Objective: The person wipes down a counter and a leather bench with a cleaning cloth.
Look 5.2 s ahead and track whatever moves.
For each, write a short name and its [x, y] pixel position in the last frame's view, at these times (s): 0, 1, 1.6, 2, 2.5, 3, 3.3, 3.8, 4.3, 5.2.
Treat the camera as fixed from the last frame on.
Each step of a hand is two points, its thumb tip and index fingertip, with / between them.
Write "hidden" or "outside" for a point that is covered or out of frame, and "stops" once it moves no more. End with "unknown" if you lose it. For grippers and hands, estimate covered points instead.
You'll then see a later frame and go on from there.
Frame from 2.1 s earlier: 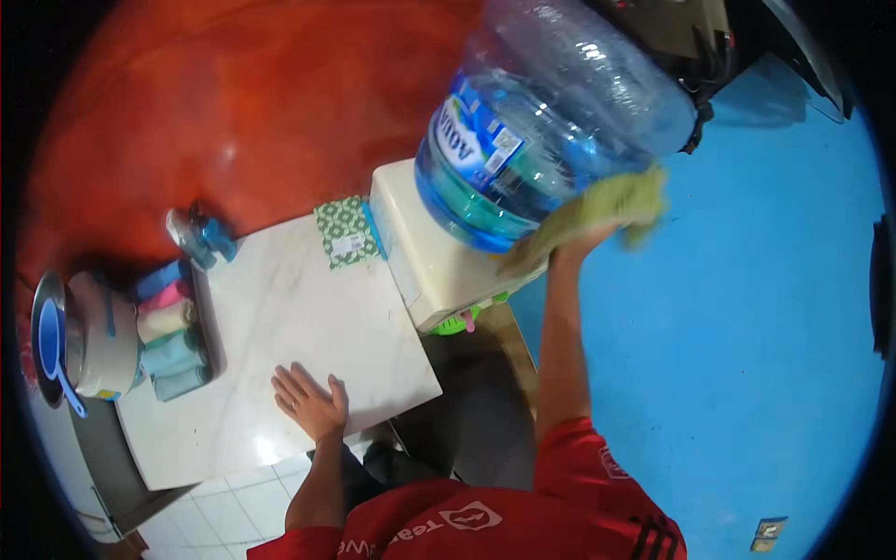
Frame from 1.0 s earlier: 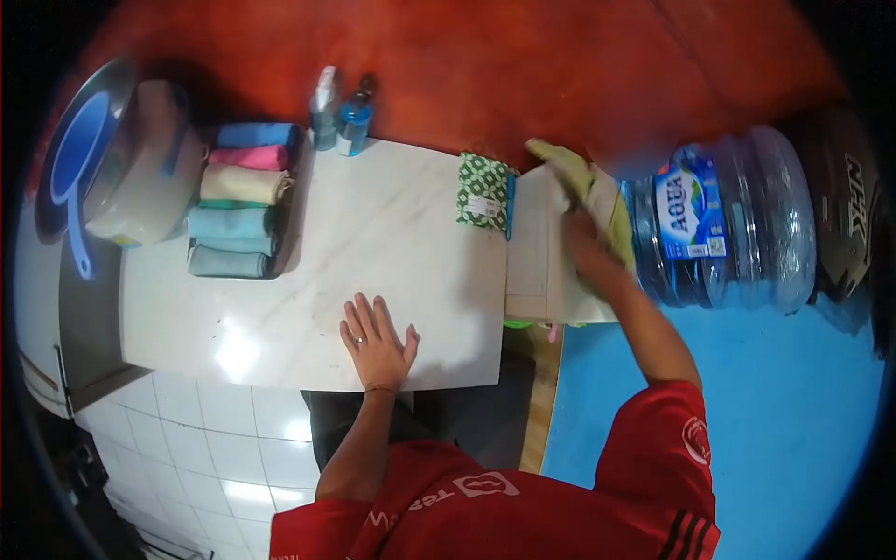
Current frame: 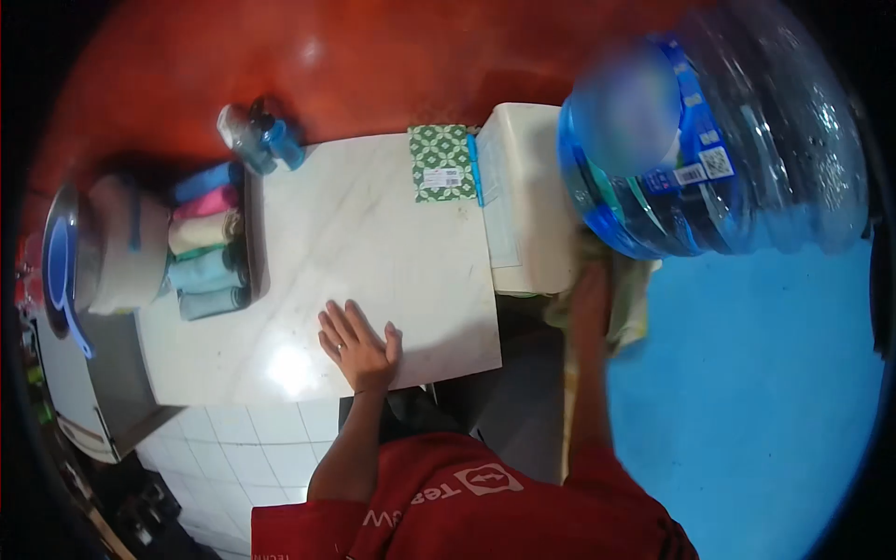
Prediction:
green cleaning cloth: [620, 294] [560, 310] [563, 294] [549, 288] [518, 319] [518, 330] [472, 420] outside outside outside
left hand: [387, 329]/[345, 304] [391, 326]/[352, 303] [389, 327]/[347, 304] [389, 326]/[347, 304] [386, 326]/[348, 304] [384, 320]/[349, 306] [361, 365]/[348, 332] [313, 498]/[310, 490] [367, 544]/[356, 533] outside
right hand: [586, 262]/[597, 242] [548, 307]/[575, 285] [568, 280]/[564, 270] [515, 266]/[520, 260] [500, 300]/[504, 294] [498, 314]/[498, 309] [458, 416]/[462, 409] outside/[442, 556] outside outside

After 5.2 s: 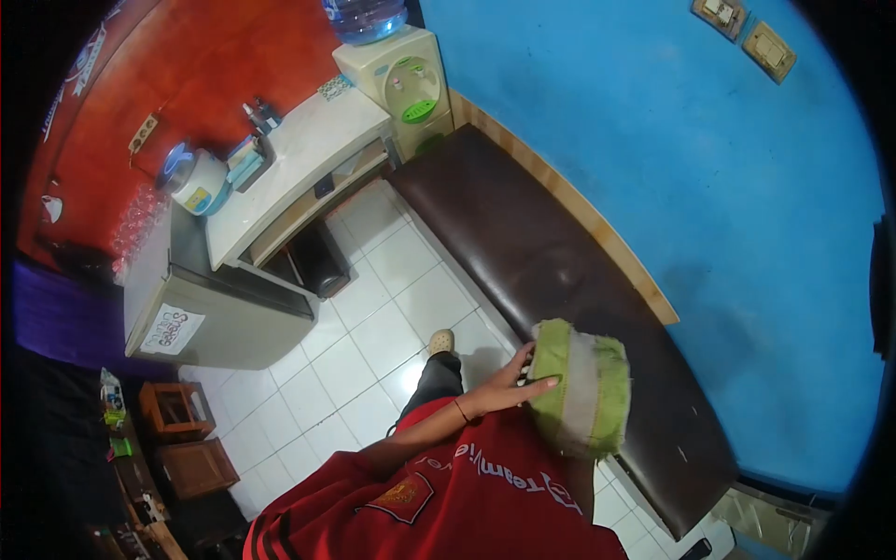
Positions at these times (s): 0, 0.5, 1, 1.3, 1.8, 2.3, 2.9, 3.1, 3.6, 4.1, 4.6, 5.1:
green cleaning cloth: [580, 389] [546, 385] [512, 378] [521, 331] [566, 305] [494, 152] [577, 259] [494, 165] [552, 273] [478, 204] [409, 183] [544, 309]
left hand: [551, 382]/[538, 346] [531, 373]/[534, 369] [513, 346]/[525, 347] [506, 312]/[516, 312] [471, 233]/[474, 230] [388, 176]/[385, 174] [397, 166]/[400, 170] [392, 172]/[391, 175] [417, 161]/[414, 156] [468, 148]/[468, 137] [466, 148]/[465, 144] [462, 150]/[460, 142]
right hand: [620, 377]/[593, 352] [587, 394]/[565, 380] [549, 404]/[537, 375] [526, 374]/[543, 375] [578, 305]/[577, 307] [476, 145]/[489, 141] [562, 250]/[578, 254] [479, 164]/[495, 163] [539, 258]/[556, 268] [456, 208]/[475, 201] [404, 198]/[416, 190] [526, 287]/[538, 301]

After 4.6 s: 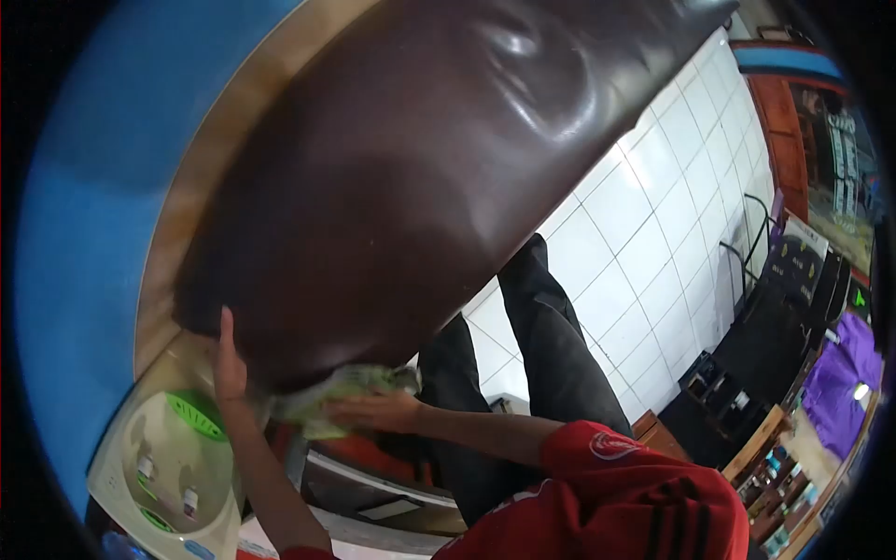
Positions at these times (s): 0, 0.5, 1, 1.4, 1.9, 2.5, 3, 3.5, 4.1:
green cleaning cloth: [340, 398] [605, 94] [632, 66] [530, 167] [678, 26] [662, 5] outside [536, 74] [424, 63]
left hand: [223, 312]/[212, 308] [229, 315]/[213, 318] [443, 77]/[326, 100] [420, 97]/[340, 124] [424, 101]/[322, 124] [451, 97]/[338, 109] [409, 115]/[328, 122] [427, 103]/[349, 99] [458, 273]/[448, 309]
right hand: [374, 394]/[348, 378] [564, 122]/[589, 102] [629, 102]/[637, 75] [542, 199]/[534, 163] [655, 35]/[665, 23] [626, 5]/outside [613, 15]/outside [565, 102]/[539, 64] [473, 104]/[447, 59]

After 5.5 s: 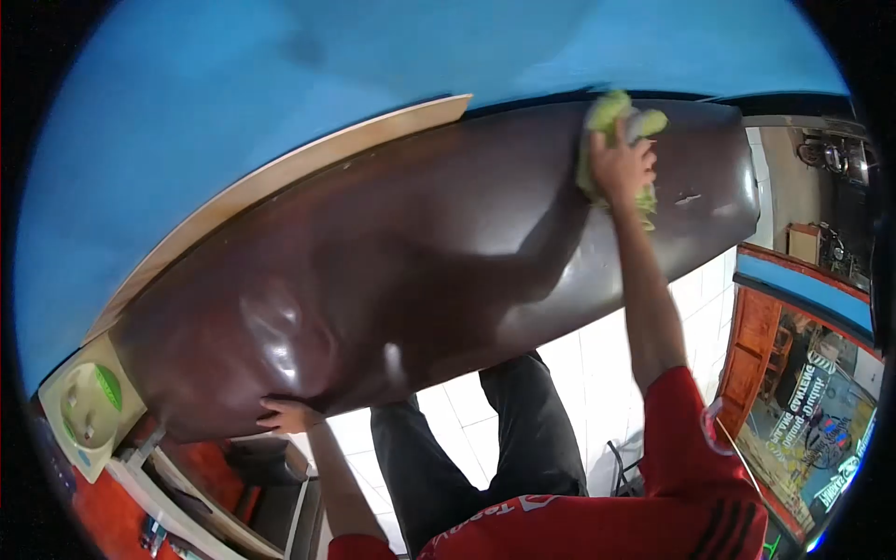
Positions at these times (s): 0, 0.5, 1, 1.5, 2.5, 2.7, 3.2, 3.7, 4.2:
green cleaning cloth: [619, 146] [438, 175] [439, 216] [709, 121] [720, 152] [749, 158] [746, 204] [746, 192] [738, 151]
left hand: [262, 400]/[256, 423] [340, 391]/[335, 412] [339, 390]/[335, 410] [391, 368]/[383, 377] [518, 300]/[510, 314] [519, 294]/[511, 308] [524, 290]/[517, 304] unknown
right hand: [584, 137]/[612, 117] [443, 222]/[428, 171] [433, 254]/[436, 210] [696, 121]/[707, 103] [721, 183]/[723, 157] [742, 172]/[746, 160] [755, 184]/[748, 194] [742, 169]/[729, 168] [730, 136]/[717, 138]

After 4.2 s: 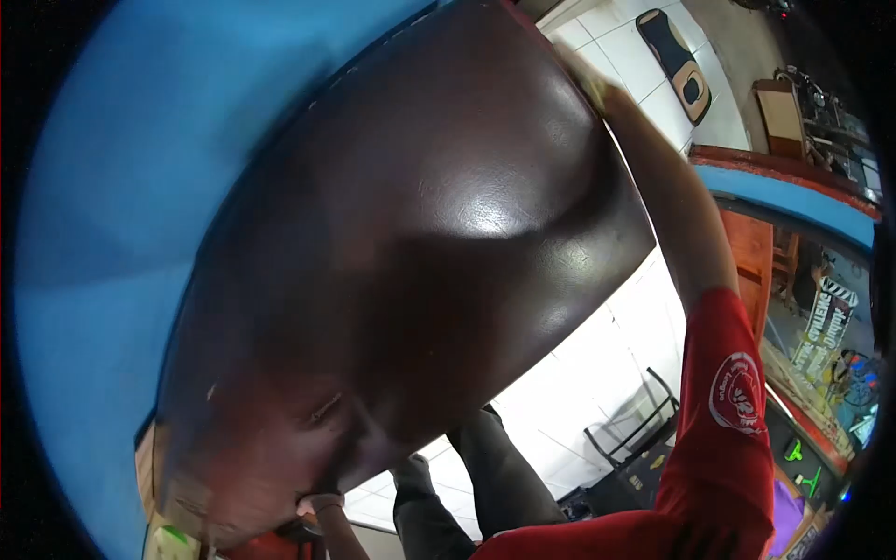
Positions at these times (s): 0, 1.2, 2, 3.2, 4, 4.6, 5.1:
green cleaning cloth: [581, 74] [372, 458] [404, 421] [610, 158] [530, 66] [356, 106] [186, 409]
right hand: [543, 54]/[522, 70] [376, 473]/[370, 450] [417, 433]/[410, 417] [604, 169]/[612, 139] [493, 85]/[519, 55] [338, 165]/[359, 136] [202, 445]/[179, 431]

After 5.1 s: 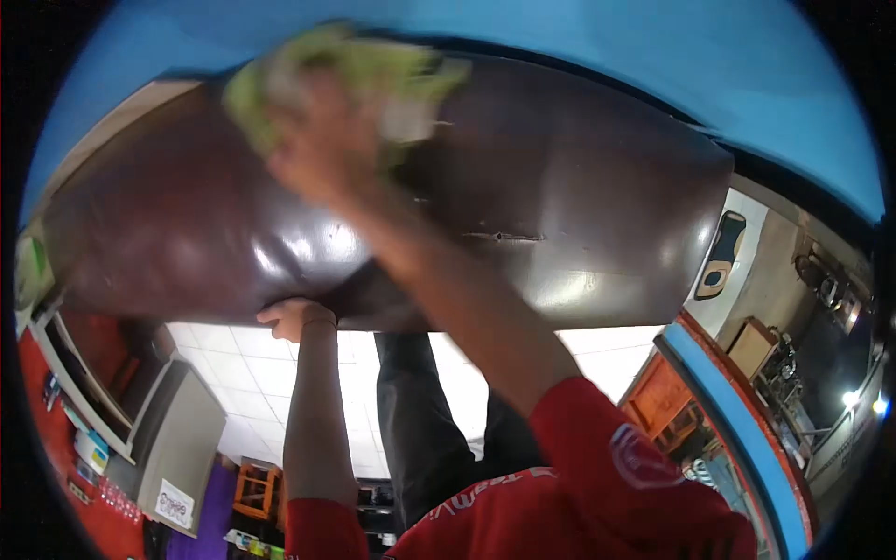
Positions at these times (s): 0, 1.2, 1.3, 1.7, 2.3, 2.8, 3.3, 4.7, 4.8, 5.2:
green cleaning cloth: [347, 91] [721, 167] [718, 175] [684, 137] [681, 298] [506, 245] [652, 129] [572, 230] [670, 247] [596, 312]
left hand: [257, 315]/[287, 322] [259, 315]/[281, 312] [256, 325]/[279, 322] [250, 311]/[273, 309] [261, 311]/[271, 325] [264, 311]/[290, 321] stops
right hand: [296, 141]/[292, 98] [683, 115]/[678, 105] [698, 121]/[698, 115] [678, 148]/[687, 123] [690, 297]/[688, 293] [512, 287]/[505, 248] [608, 109]/[654, 102] [546, 269]/[573, 229] [633, 272]/[663, 251] [566, 316]/[584, 299]

